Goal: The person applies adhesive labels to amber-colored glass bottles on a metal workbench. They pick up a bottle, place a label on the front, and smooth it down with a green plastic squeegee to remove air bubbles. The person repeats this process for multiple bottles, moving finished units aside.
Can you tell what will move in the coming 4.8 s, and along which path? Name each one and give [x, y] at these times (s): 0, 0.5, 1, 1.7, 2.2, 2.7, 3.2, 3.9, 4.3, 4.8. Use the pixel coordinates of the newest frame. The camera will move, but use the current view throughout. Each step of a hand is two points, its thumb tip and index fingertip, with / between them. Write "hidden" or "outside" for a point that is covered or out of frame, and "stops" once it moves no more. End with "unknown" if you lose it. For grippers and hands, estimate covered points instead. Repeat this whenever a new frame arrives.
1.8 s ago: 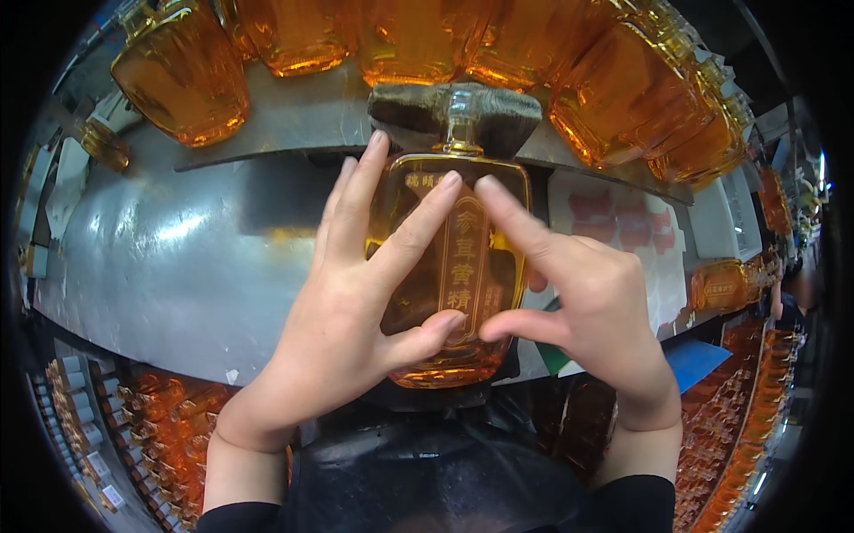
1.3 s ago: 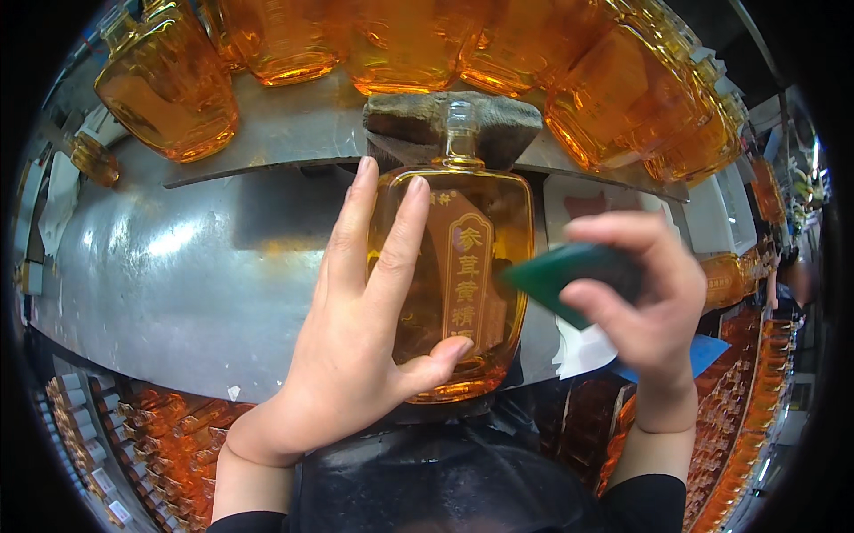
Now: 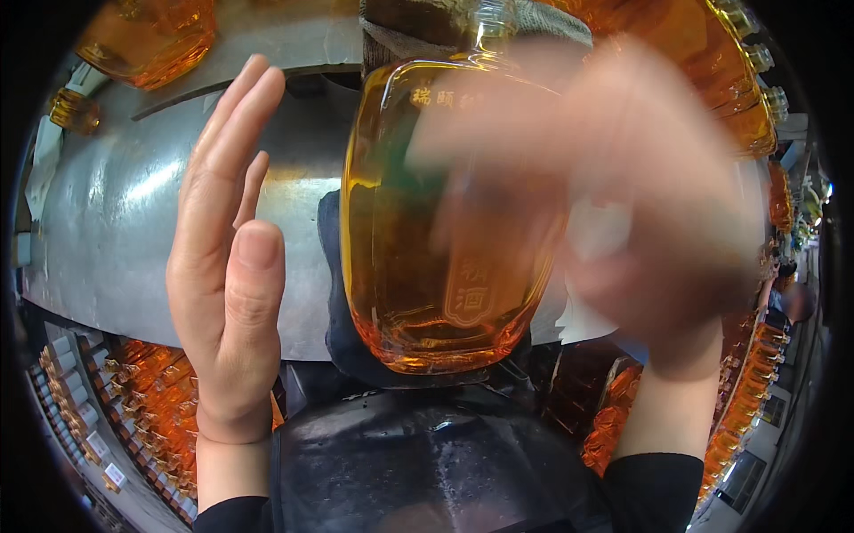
amber glass bottle: [451, 213] [451, 213] [451, 213] [498, 264] [88, 55] [178, 22] [178, 22] hidden hidden hidden
amber glass bottle: hidden hidden hidden hidden hidden [41, 182] [84, 192] [479, 213] [448, 221] [485, 218]
green plastic squeegee: [434, 173] [523, 380] [446, 222] [465, 475] [715, 244] [724, 217] [687, 282] [612, 317] [582, 393] [630, 407]
pink label with gold characters: hidden hidden hidden hidden hidden hidden hidden [626, 201] [602, 297] [626, 344]
left hand: [249, 230]/[259, 90] [297, 208]/[328, 83] [265, 144]/[308, 36] [618, 96]/[505, 89] unknown
right hand: [504, 221]/[468, 192] [572, 368]/[546, 367] [533, 245]/[526, 206] [557, 382]/[539, 391] [720, 230]/[724, 212] [723, 201]/[726, 189] [696, 270]/[710, 244] [615, 264]/[626, 235] [570, 357]/[591, 321] [635, 354]/[633, 347]

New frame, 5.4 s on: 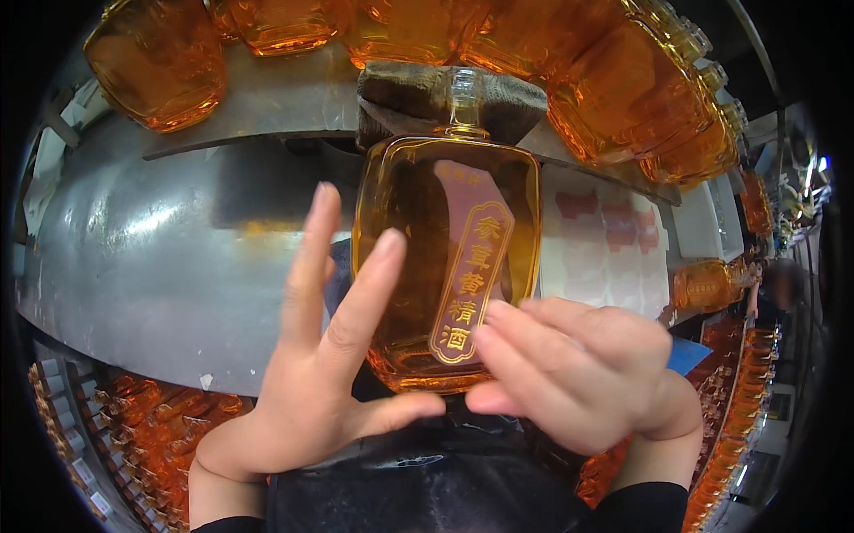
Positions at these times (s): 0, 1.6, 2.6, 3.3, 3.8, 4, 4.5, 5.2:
amber glass bottle: [447, 260] [447, 260] [447, 260] [447, 260] [482, 281] [498, 223] [60, 192] [97, 132]
green plastic squeegee: hidden [548, 361] [460, 61] [454, 309] [521, 178] [539, 455] [650, 274] [639, 177]
pink label with gold characters: [470, 263] [461, 257] [463, 254] [463, 254] [500, 213] [509, 203] hidden hidden
left hand: [437, 405]/[391, 230] [432, 317]/[437, 173] [459, 340]/[372, 138] [300, 297]/[302, 181] [479, 101]/[452, 106] [517, 58]/[482, 58] unknown
right hand: [482, 367]/[494, 309] [477, 340]/[473, 197] [460, 134]/[445, 74] [460, 299]/[444, 290] [511, 212]/[480, 194] [507, 413]/[496, 413] [636, 260]/[647, 238] [640, 181]/[640, 169]

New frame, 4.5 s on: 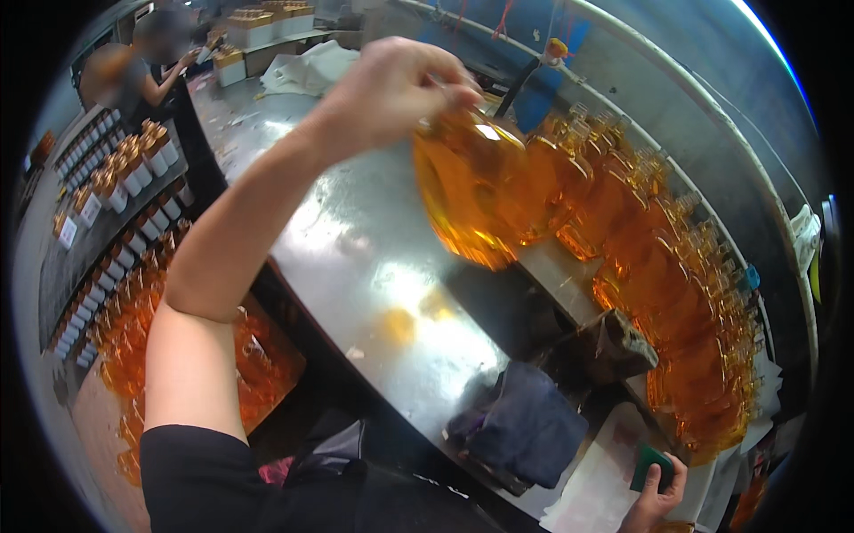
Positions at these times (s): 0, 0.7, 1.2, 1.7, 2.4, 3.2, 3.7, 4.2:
amber glass bottle: [474, 187] [408, 128] [410, 109] stops
amber glass bottle: hidden hidden hidden [344, 349] [574, 389] [573, 390] [586, 397] [586, 397]
green plastic squeegee: [651, 470] [672, 423] [676, 438] [635, 517] [573, 494] outside hidden hidden
pink label with gold characters: hidden hidden hidden hidden [613, 444] [583, 519] [593, 393] [594, 393]
left hand: [481, 110]/[476, 99] [429, 94]/[415, 72] [273, 353]/[261, 343] [271, 298]/[266, 265] [591, 374]/[590, 304] [508, 469]/[549, 453] [550, 447]/[591, 360] [559, 421]/[616, 358]
right hand: [648, 460]/[660, 451] [672, 425]/[676, 420] [682, 431]/[687, 419] [650, 516]/[654, 509] [584, 467]/[598, 455] [587, 529]/[584, 526] [584, 434]/[596, 417] [577, 434]/[614, 378]

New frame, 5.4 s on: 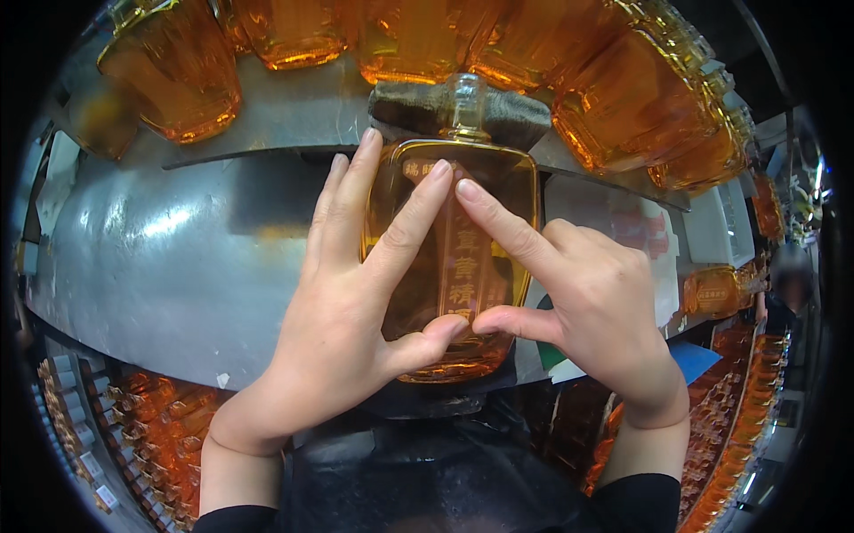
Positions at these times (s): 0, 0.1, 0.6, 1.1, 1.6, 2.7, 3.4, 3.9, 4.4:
amber glass bottle: [451, 260] [451, 260] [451, 260] [451, 260] [451, 260] [506, 249] [74, 182] [160, 107] [112, 166]
green plastic squeegee: [551, 353] [560, 360] [526, 275] [486, 279] [437, 115] [498, 416] [642, 247] hidden hidden
pink label with gold characters: [462, 256] [459, 252] [459, 252] [459, 252] [459, 252] [526, 237] hidden hidden hidden
left hand: [446, 318]/[434, 172] [444, 316]/[425, 164] [466, 322]/[430, 148] [409, 354]/[340, 157] [296, 251]/[301, 150] [508, 94]/[473, 101] unknown
right hand: [484, 329]/[476, 193] [489, 322]/[498, 171] [541, 249]/[537, 191] [527, 299]/[512, 293] [475, 196]/[453, 171] [532, 377]/[521, 369] [644, 255]/[652, 231] unknown

